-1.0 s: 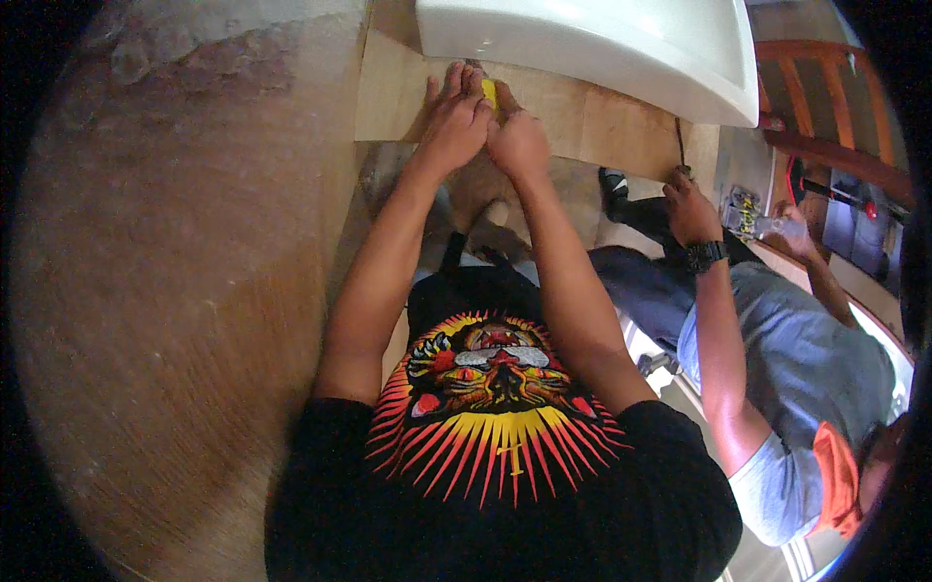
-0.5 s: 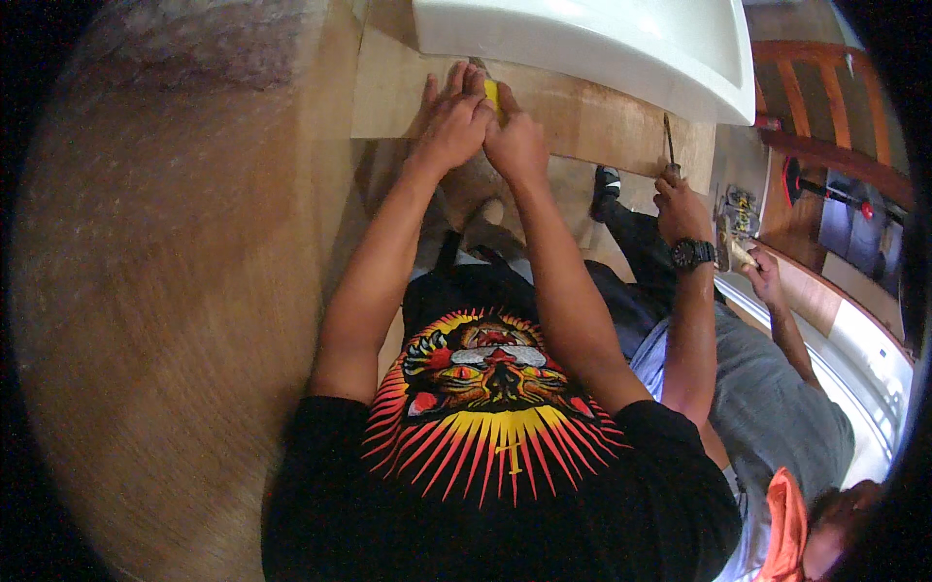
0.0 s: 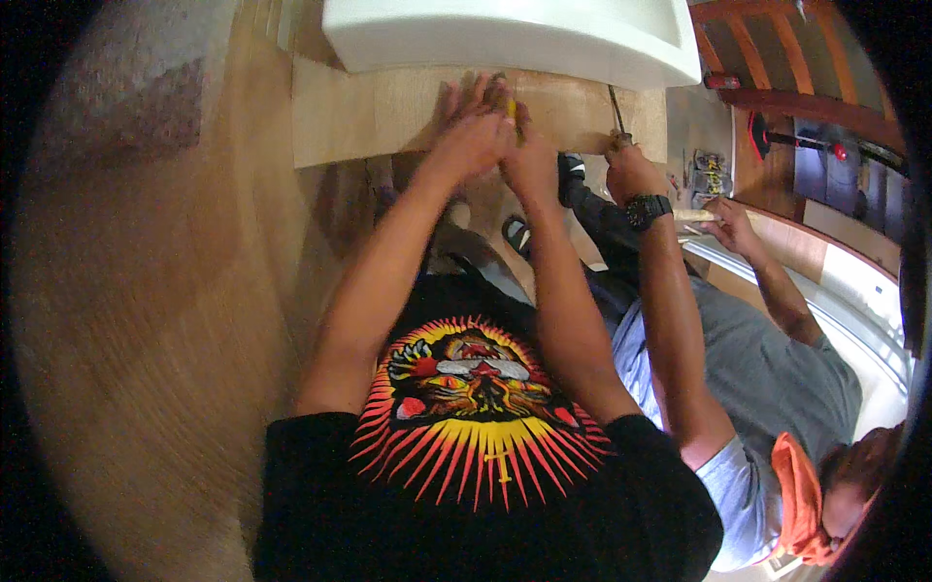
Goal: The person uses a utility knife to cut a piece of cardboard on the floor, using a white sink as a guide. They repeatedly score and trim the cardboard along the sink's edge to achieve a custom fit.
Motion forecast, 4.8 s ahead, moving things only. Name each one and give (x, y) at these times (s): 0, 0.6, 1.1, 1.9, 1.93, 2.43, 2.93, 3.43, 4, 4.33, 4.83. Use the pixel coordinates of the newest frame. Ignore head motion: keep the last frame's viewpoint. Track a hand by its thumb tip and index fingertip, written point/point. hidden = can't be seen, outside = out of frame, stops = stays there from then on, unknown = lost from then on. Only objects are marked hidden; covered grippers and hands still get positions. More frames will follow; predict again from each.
yellow and black utility knife: (511, 111) (382, 100) (379, 99) (436, 101) (437, 101) (439, 99) (432, 106) (438, 115) (439, 110) (437, 104) (448, 105)
left hand: (502, 123)/(498, 89) (387, 109)/(362, 87) (383, 108)/(361, 86) (435, 111)/(415, 82) (436, 111)/(415, 82) (437, 112)/(420, 81) (435, 121)/(414, 91) (438, 127)/(425, 99) (435, 117)/(422, 92) (437, 114)/(422, 87) (443, 124)/(428, 89)
right hand: (495, 124)/(515, 104) (388, 117)/(394, 86) (386, 115)/(391, 87) (433, 120)/(446, 89) (434, 120)/(447, 89) (436, 122)/(449, 94) (433, 130)/(444, 93) (443, 144)/(446, 103) (440, 136)/(439, 95) (444, 132)/(442, 90) (448, 133)/(446, 96)

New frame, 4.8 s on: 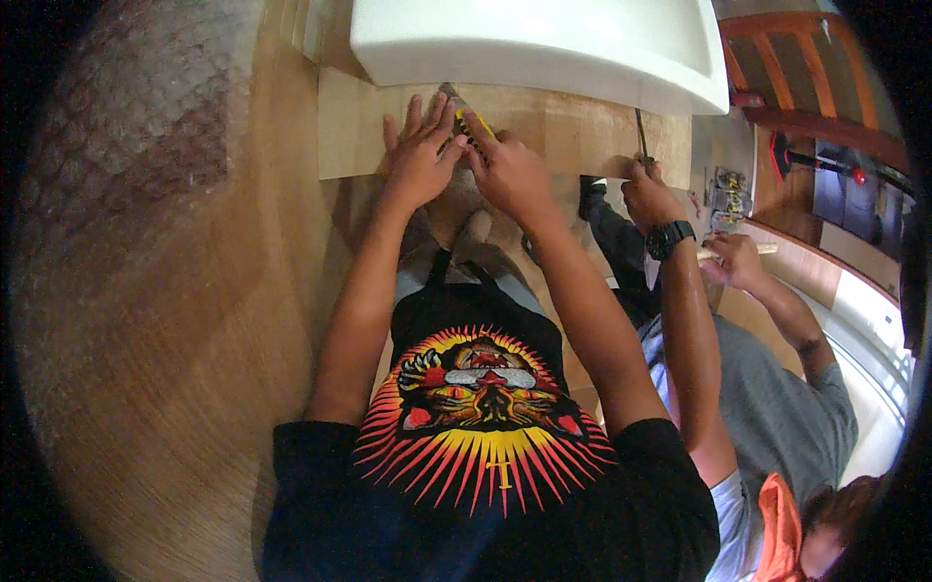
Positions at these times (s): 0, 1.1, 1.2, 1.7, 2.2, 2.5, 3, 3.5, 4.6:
yellow and black utility knife: (469, 124) (468, 147) (476, 146) (474, 140) (473, 141) (471, 141) (468, 139) (466, 140) (444, 119)
left hand: (463, 143)/(448, 105) (449, 132)/(437, 103) (438, 130)/(430, 107) (442, 145)/(438, 118) (408, 13)/outside outside outside outside (469, 2)/outside
right hand: (468, 154)/(467, 114) (462, 164)/(479, 131) (471, 168)/(478, 145) (470, 153)/(476, 130) (468, 152)/(487, 124) (465, 147)/(484, 122) (462, 149)/(478, 119) (463, 147)/(477, 116) (435, 130)/(456, 98)

